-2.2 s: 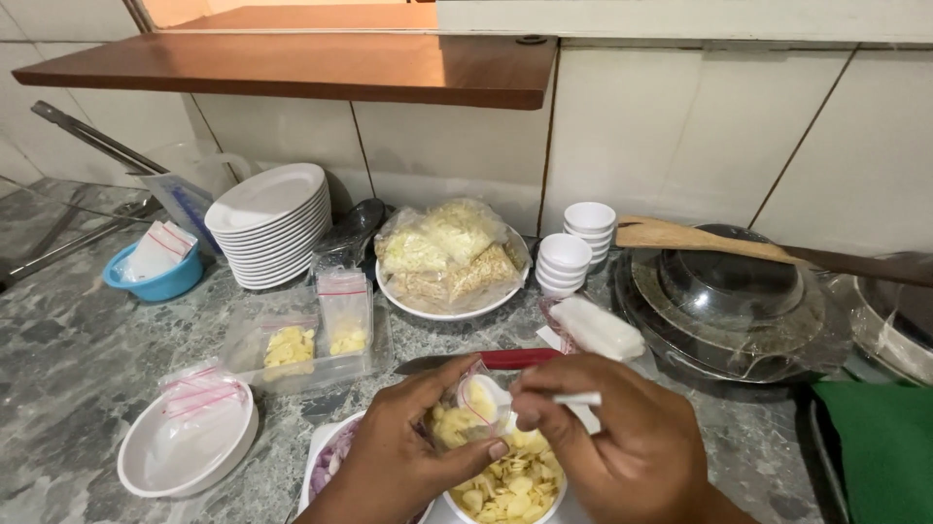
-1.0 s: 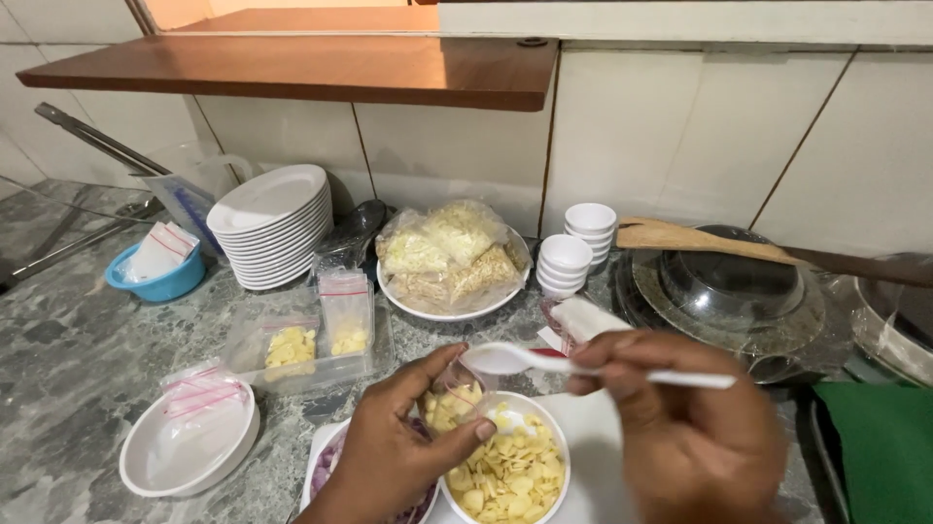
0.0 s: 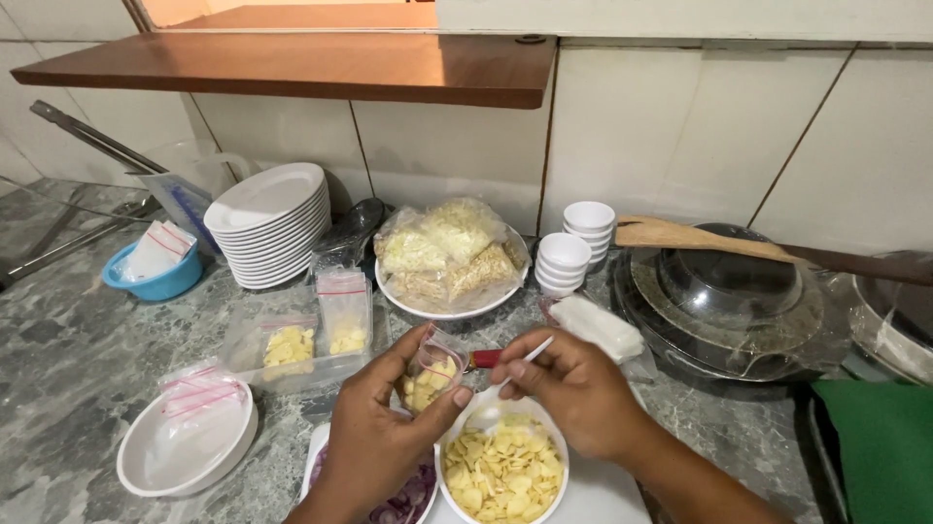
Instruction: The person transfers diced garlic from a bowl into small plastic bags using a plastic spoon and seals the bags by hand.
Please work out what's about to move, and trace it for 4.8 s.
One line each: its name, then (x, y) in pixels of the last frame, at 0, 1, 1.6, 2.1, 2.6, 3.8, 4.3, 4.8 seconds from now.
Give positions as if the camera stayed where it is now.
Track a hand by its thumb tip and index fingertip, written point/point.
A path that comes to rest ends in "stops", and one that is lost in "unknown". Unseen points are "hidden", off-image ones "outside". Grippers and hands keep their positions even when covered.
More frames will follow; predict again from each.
white plastic spoon: (499, 387) (513, 382) (518, 380) (555, 345) (571, 334) (524, 380) (542, 353) (542, 353)
small zip bag of garlic: (432, 378) (435, 380) (436, 381) (439, 380) (471, 417) (458, 401) (458, 401) (492, 433)
left hand: (465, 393)/(429, 318) (468, 397)/(432, 320) (469, 398)/(433, 320) (471, 399)/(436, 322) (504, 447)/(478, 352) (494, 425)/(455, 338) (483, 419)/(449, 337) (504, 435)/(514, 385)
right hand: (507, 367)/(503, 362) (522, 347)/(519, 350) (526, 344)/(522, 344) (587, 301)/(573, 298) (608, 283)/(603, 285) (518, 360)/(537, 344) (479, 417)/(477, 390) (520, 373)/(520, 368)

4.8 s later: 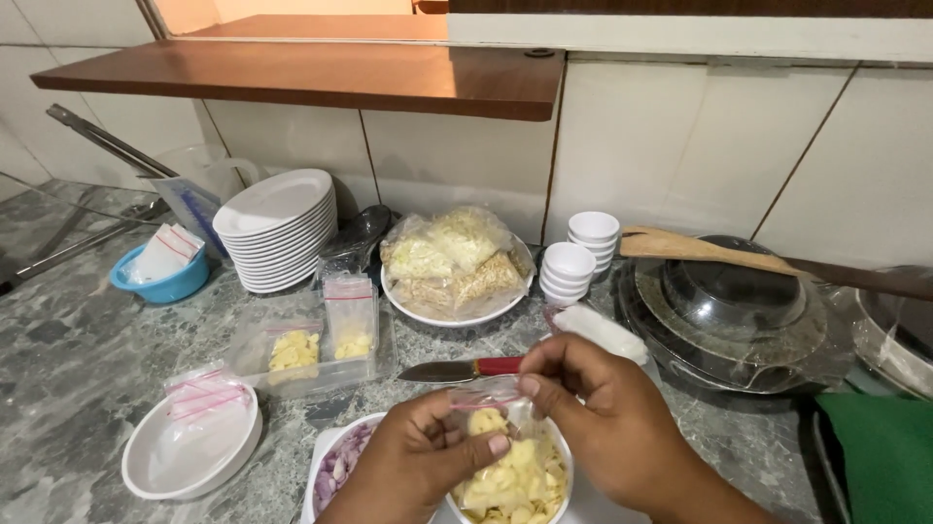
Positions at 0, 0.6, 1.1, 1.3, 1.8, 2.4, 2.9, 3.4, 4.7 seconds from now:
small zip bag of garlic: (496, 444) (490, 421) (504, 399) (504, 392) (507, 394) (497, 398) (500, 415) (500, 426) (488, 435)
left hand: (508, 446)/(518, 396) (487, 418)/(492, 405) (507, 426)/(493, 417) (507, 437)/(512, 406) (504, 440)/(505, 420) (497, 427)/(497, 409) (489, 417)/(497, 403) (487, 413)/(495, 404) (479, 409)/(470, 413)
right hand: (524, 385)/(524, 379) (489, 429)/(475, 373) (495, 428)/(482, 397) (504, 411)/(496, 388) (499, 413)/(488, 402) (501, 416)/(488, 387) (493, 414)/(477, 391) (492, 414)/(480, 385) (498, 392)/(484, 397)

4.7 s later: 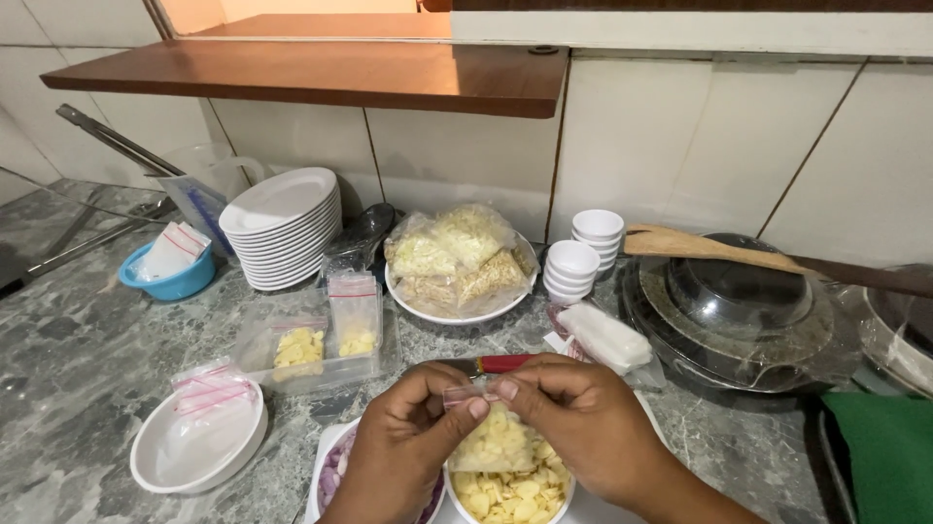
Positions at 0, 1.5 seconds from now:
left hand: (482, 404)/(473, 408) (503, 427)/(505, 412)
right hand: (501, 387)/(487, 392) (513, 381)/(517, 400)

